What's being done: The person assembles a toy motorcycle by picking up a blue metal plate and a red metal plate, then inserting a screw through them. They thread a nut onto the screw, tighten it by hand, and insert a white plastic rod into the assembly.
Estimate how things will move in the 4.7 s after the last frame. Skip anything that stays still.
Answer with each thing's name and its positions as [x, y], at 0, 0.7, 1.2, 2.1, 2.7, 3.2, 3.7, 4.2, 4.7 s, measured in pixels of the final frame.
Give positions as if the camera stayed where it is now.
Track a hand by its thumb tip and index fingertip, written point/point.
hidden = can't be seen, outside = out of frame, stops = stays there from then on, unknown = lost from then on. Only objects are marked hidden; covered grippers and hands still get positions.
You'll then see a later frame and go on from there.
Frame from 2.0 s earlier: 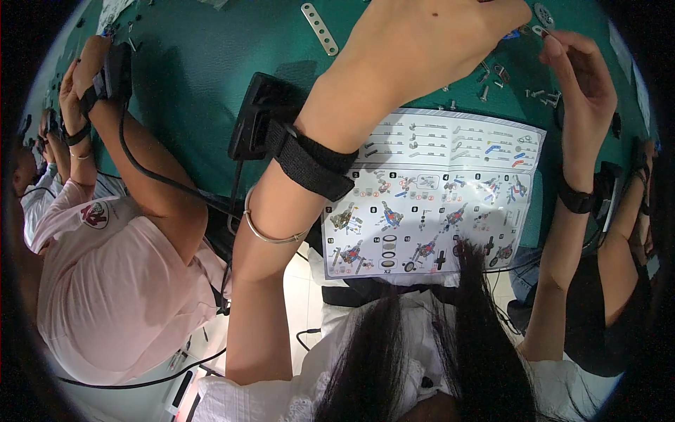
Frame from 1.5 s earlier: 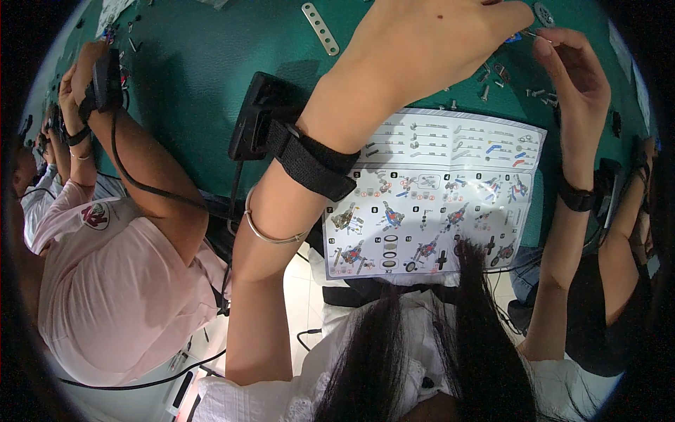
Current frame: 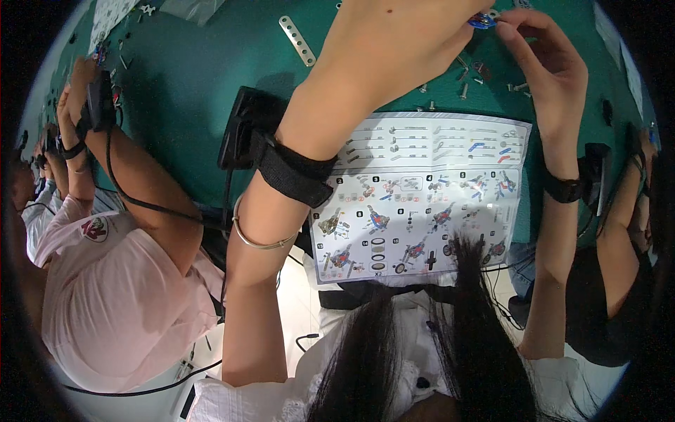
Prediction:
blue and red toy motorcycle assembly: [481, 21] [450, 17] [451, 18] [459, 25] [470, 40] [472, 48] [479, 74] [475, 67] [472, 40]
small silver metal bracket: [493, 17] [474, 22] [477, 22] [476, 24] hidden hidden hidden hidden hidden
left hand: [463, 22]/[470, 5] [451, 16]/[459, 5] [451, 17]/[458, 5] [446, 23]/[465, 12] [443, 48]/[467, 28] [453, 80]/[474, 61] [455, 74]/[471, 60] [452, 63]/[463, 51] [462, 44]/[466, 26]
right hand: [508, 40]/[502, 20] [485, 37]/[496, 29] [490, 38]/[503, 29] [489, 39]/[500, 31] [517, 3]/outside outside outside outside outside

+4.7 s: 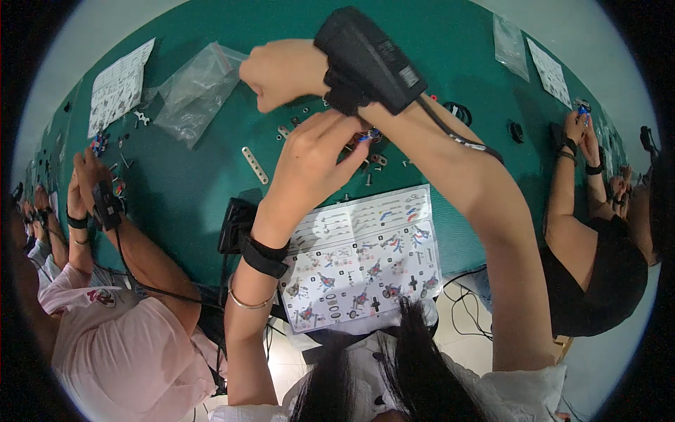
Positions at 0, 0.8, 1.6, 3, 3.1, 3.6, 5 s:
blue and red toy motorcycle assembly: [366, 138] [341, 110] [331, 107] [337, 110] [338, 111] [334, 112] [335, 117]
small silver nut: hidden hidden hidden hidden [357, 106] [335, 102] [327, 101]
left hand: [361, 143]/[359, 131] [330, 108]/[324, 109] [318, 102]/[316, 105] [326, 107]/[319, 110] [325, 108]/[317, 108] [329, 109]/[319, 108] [323, 99]/[323, 107]
right hand: [271, 104]/[272, 91] [344, 67]/[346, 56] [412, 123]/[414, 115] [398, 117]/[402, 107] [373, 112]/[375, 96] [349, 108]/[350, 93] [337, 109]/[345, 97]

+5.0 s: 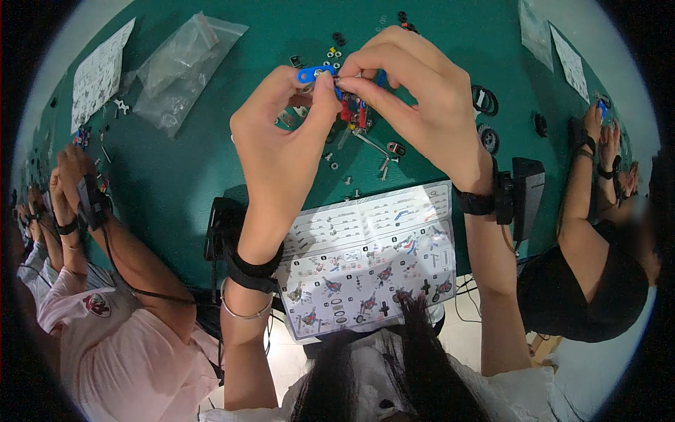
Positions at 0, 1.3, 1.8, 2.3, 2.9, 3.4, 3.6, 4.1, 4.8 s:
blue and red toy motorcycle assembly: [346, 99] [350, 119] [355, 116] [348, 115] [350, 115] [355, 120] [355, 119] [347, 117] [345, 115]
small silver nut: [336, 80] [346, 97] [349, 98] [352, 100] [351, 99] [347, 99] [344, 96] [342, 93] [338, 89]
left hand: [330, 77]/[330, 86] [335, 95]/[336, 107] [334, 95]/[335, 108] [333, 92]/[332, 107] [335, 95]/[336, 107] [338, 95]/[340, 105] [338, 92]/[341, 106] [332, 90]/[337, 103] [328, 89]/[333, 102]
right hand: [349, 90]/[360, 75] [355, 110]/[367, 97] [363, 108]/[375, 88] [368, 110]/[372, 94] [367, 106]/[369, 92] [361, 109]/[372, 94] [356, 104]/[367, 89] [359, 109]/[358, 93] [360, 114]/[354, 88]

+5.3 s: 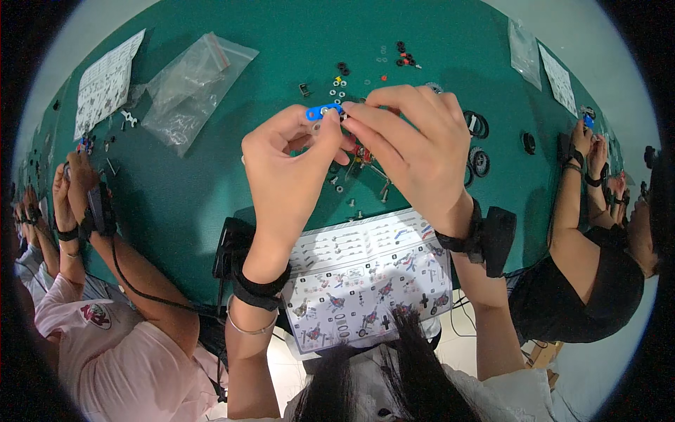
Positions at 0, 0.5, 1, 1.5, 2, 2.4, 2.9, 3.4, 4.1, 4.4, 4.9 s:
right hand: [363, 133]/[360, 116] [358, 135]/[357, 125] [363, 137]/[366, 127] [358, 139]/[372, 128] [367, 138]/[367, 124] [373, 131]/[370, 119] [380, 131]/[373, 120] [390, 134]/[376, 128] [390, 135]/[379, 131] [391, 136]/[376, 128] [375, 138]/[369, 127]

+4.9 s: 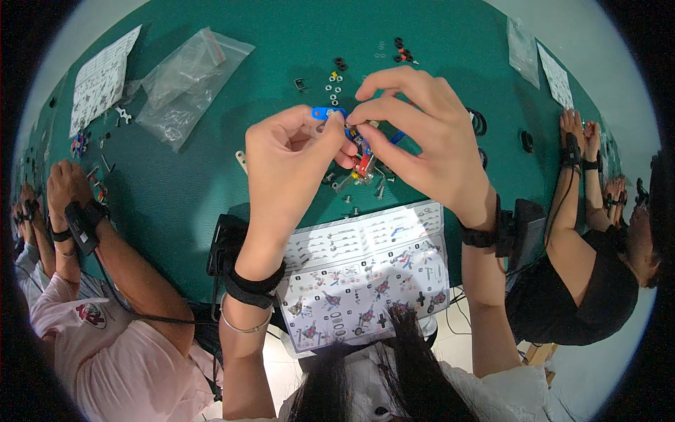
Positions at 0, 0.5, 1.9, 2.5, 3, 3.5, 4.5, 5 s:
blue and red toy motorcycle assembly: [359, 145] [356, 142] [354, 138] [337, 125] [347, 137] [341, 125] [338, 126] [348, 135]
left hand: [342, 114]/[348, 129] [343, 122]/[344, 135] [341, 121]/[337, 127] [338, 124]/[332, 124] [337, 122]/[335, 128] stops
right hand: [372, 134]/[366, 123] [360, 130]/[370, 120] [357, 128]/[366, 119] [349, 130]/[362, 125] [358, 129]/[362, 121] [353, 130]/[368, 126] [349, 132]/[361, 124] [365, 131]/[364, 111]

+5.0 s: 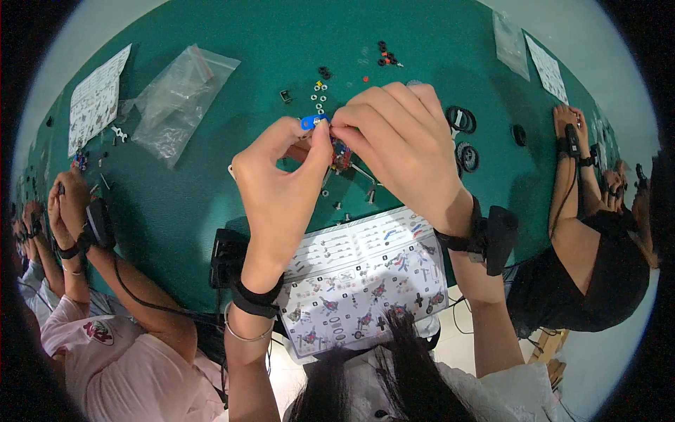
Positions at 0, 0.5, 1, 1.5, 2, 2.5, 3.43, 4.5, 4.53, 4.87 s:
blue and red toy motorcycle assembly: [333, 143] [330, 135] [333, 126] [337, 137] [357, 156] [346, 132] [317, 117] [317, 130] [318, 131] [321, 140]
small silver metal bracket: hidden hidden hidden hidden hidden [319, 150] [299, 129] [297, 131] [299, 131] [312, 141]
L-shaped metal screwdriver key: [363, 173] [363, 173] [363, 173] [363, 173] [363, 173] [363, 173] [363, 173] [359, 153] [360, 150] [346, 151]
left hand: [324, 130]/[322, 137] [322, 125]/[323, 127] [329, 138]/[326, 121] [321, 140]/[324, 120] [339, 159]/[347, 137] [358, 162]/[337, 127] [323, 139]/[315, 121] [314, 152]/[307, 136] [316, 151]/[307, 136] [327, 159]/[319, 146]
right hand: [350, 138]/[346, 119] [342, 128]/[347, 117] [342, 125]/[350, 112] [350, 134]/[355, 119] [362, 142]/[353, 97] [372, 154]/[369, 135] [403, 104]/[407, 81] [370, 155]/[376, 148] [370, 156]/[378, 147] [365, 160]/[370, 145]

